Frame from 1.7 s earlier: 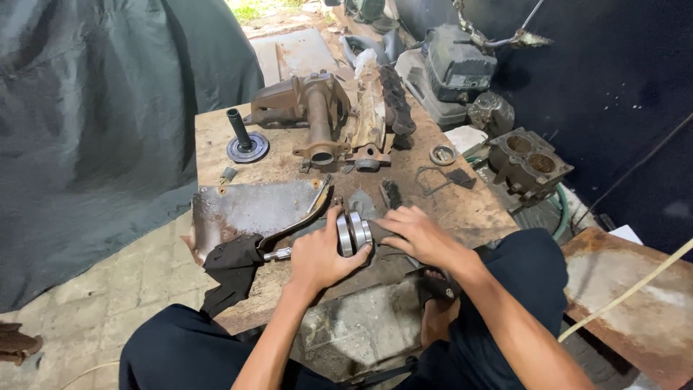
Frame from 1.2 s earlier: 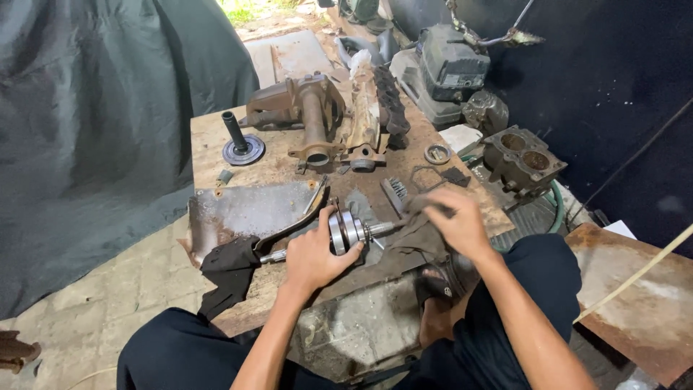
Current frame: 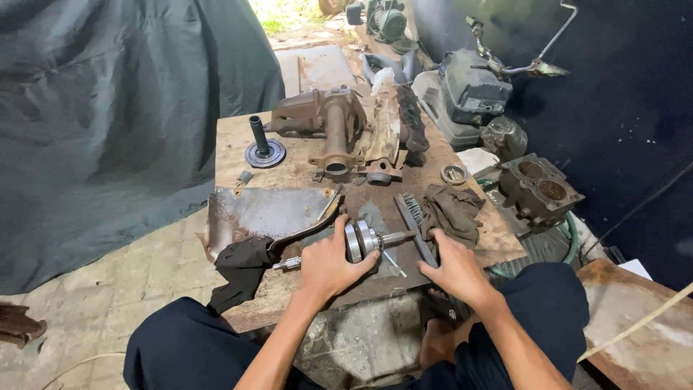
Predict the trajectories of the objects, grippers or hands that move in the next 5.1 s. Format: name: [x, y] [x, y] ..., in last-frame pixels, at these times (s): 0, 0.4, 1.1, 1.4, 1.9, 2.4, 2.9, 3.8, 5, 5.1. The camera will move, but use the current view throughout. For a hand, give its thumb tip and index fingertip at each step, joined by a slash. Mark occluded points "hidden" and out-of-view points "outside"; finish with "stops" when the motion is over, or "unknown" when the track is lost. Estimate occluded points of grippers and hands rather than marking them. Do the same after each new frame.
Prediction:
wire brush: [417, 229] [436, 209] [421, 245] [417, 263] [414, 247] [410, 251] [410, 255] [405, 256] [414, 262] [415, 254]
left hand: [378, 254]/[347, 221] [379, 261]/[344, 219] [379, 273]/[341, 220] [379, 265]/[340, 217] stops
right hand: [421, 263]/[432, 238] [461, 227]/[456, 200] [417, 274]/[426, 237] [415, 294]/[421, 252] [414, 276]/[420, 234] [403, 286]/[410, 237] [402, 290]/[406, 239] [399, 291]/[403, 239] [416, 282]/[415, 249] [413, 274]/[411, 242]

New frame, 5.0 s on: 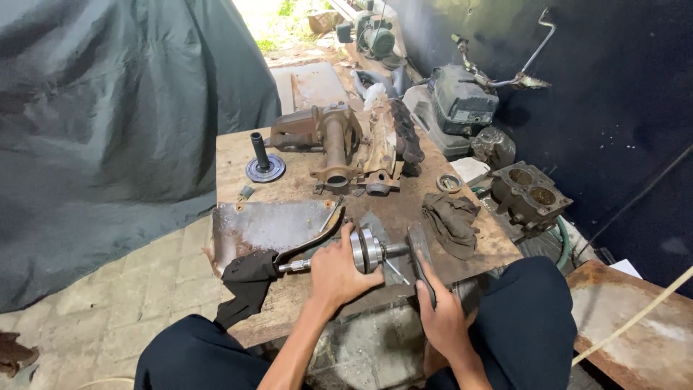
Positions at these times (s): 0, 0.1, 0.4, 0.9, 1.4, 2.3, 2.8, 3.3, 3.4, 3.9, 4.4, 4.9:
wire brush: [420, 265] [420, 258] [423, 269] [425, 269] [421, 266] [420, 270] [421, 257] [422, 243] [423, 252] [425, 264] stops
right hand: [420, 286]/[418, 254] [417, 278]/[414, 247] [422, 291]/[423, 260] [422, 290]/[425, 262] [415, 290]/[424, 260] [411, 299]/[423, 259] [423, 273]/[425, 247] [424, 260]/[423, 232] [421, 261]/[421, 233] [424, 286]/[427, 257] [424, 283]/[430, 256] [419, 281]/[424, 252]

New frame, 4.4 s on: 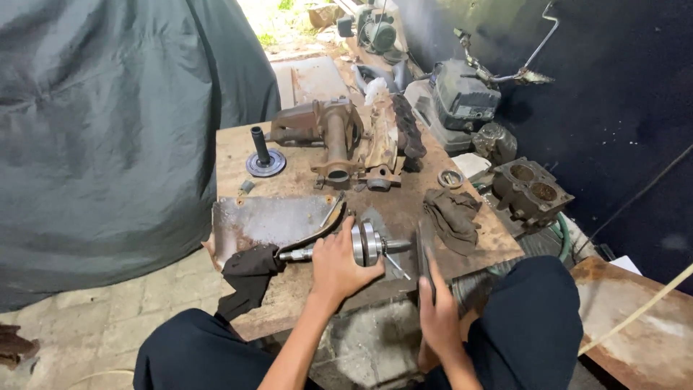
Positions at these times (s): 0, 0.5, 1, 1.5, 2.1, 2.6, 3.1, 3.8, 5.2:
wire brush: [426, 261] [422, 259] [422, 258] [424, 253] [422, 265] [421, 254] [422, 251] [422, 258] [426, 246]
right hand: [423, 282]/[429, 255] [418, 280]/[423, 250] [418, 279]/[422, 249] [422, 274]/[426, 243] [421, 289]/[423, 257] [417, 268]/[425, 248] [420, 269]/[423, 242] [419, 283]/[423, 253] [426, 265]/[427, 234]

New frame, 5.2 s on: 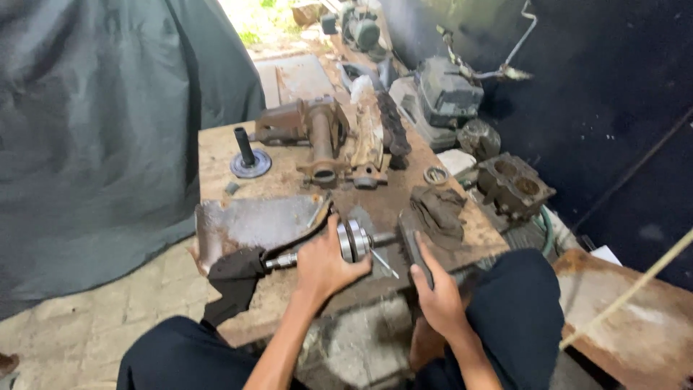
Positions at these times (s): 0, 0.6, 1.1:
wire brush: [415, 249] [412, 244] [405, 233]
left hand: [370, 253]/[332, 217] [371, 262]/[335, 223] [376, 270]/[339, 227]
right hand: [415, 268]/[416, 237] [410, 263]/[413, 231] [404, 246]/[405, 217]

